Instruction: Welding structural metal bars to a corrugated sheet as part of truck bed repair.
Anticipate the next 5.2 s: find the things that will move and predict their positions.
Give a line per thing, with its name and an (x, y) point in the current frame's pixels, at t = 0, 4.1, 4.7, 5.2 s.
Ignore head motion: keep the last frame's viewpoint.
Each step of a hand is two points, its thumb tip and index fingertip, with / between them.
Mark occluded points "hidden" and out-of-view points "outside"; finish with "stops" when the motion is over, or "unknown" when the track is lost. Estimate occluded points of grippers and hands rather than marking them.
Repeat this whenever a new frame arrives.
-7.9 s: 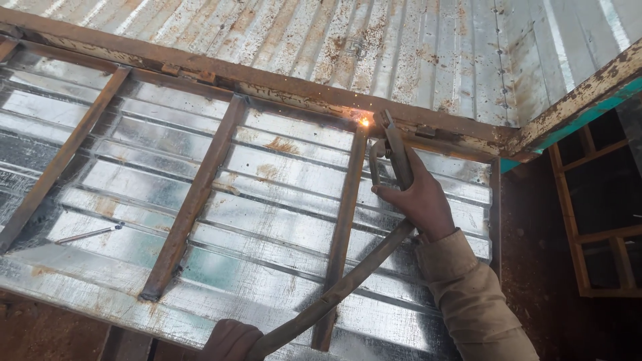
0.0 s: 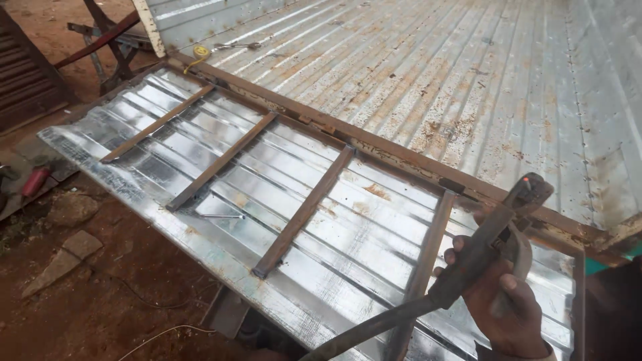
welding electrode holder: (492, 239) hidden hidden outside
thick grey welding cable: (366, 329) hidden hidden outside

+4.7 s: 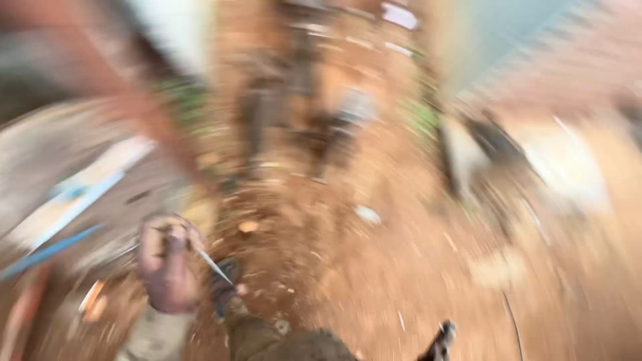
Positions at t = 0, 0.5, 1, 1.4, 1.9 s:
long welding rod: (209, 262) outside (456, 340) outside outside
left hand: (174, 249)/(177, 245) outside (463, 335)/(459, 336) outside outside

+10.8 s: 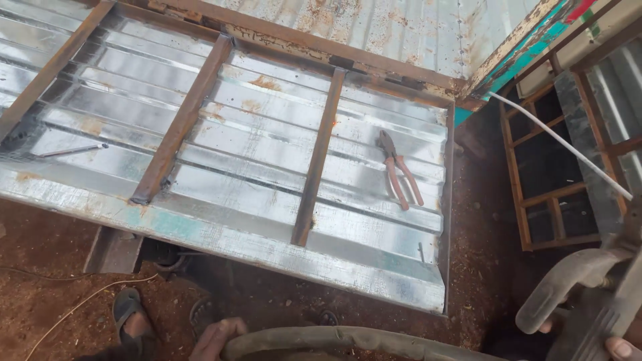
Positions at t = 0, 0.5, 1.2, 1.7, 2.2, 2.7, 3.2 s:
welding electrode holder: hidden hidden (249, 288) (213, 276) (216, 273) stops
thick grey welding cable: (346, 339) (270, 335) (159, 329) (146, 332) (147, 323) (145, 316) (142, 308)
long welding rod: hidden hidden (276, 188) (257, 179) stops

